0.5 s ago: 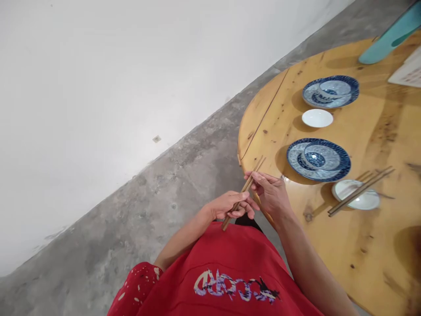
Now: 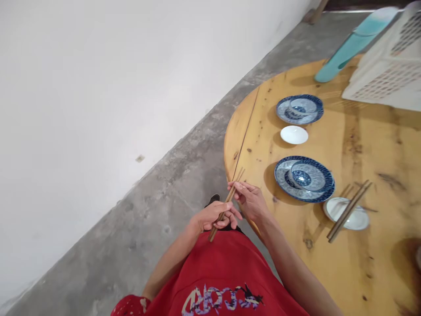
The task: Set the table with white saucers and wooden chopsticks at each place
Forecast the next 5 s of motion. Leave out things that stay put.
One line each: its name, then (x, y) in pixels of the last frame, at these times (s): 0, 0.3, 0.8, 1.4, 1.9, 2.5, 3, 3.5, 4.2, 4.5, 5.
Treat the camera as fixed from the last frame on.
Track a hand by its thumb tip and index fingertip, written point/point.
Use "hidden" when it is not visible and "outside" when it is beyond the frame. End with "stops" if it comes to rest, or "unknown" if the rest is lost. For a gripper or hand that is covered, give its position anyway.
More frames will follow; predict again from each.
pair of wooden chopsticks: (228, 204) (251, 165) (286, 154) (296, 149) (294, 136) (301, 131) (301, 131) (298, 130) (300, 129) stops
left hand: (235, 202)/(241, 220) (246, 173)/(245, 185) (249, 148)/(260, 156) (253, 137)/(262, 142) (256, 130)/(264, 133) (266, 130)/(263, 135) (267, 131)/(266, 135) (265, 131)/(264, 136) (269, 129)/(263, 136) (272, 129)/(266, 130) (300, 133)/(296, 131)
right hand: (234, 184)/(229, 185) (262, 152)/(257, 157) (309, 141)/(299, 147) (322, 139)/(311, 145) (311, 126)/(304, 133) (319, 130)/(317, 131) (315, 132)/(316, 133) (312, 129)/(314, 134) (315, 128)/(312, 133) (320, 132)/(317, 136) (334, 129)/(328, 137)

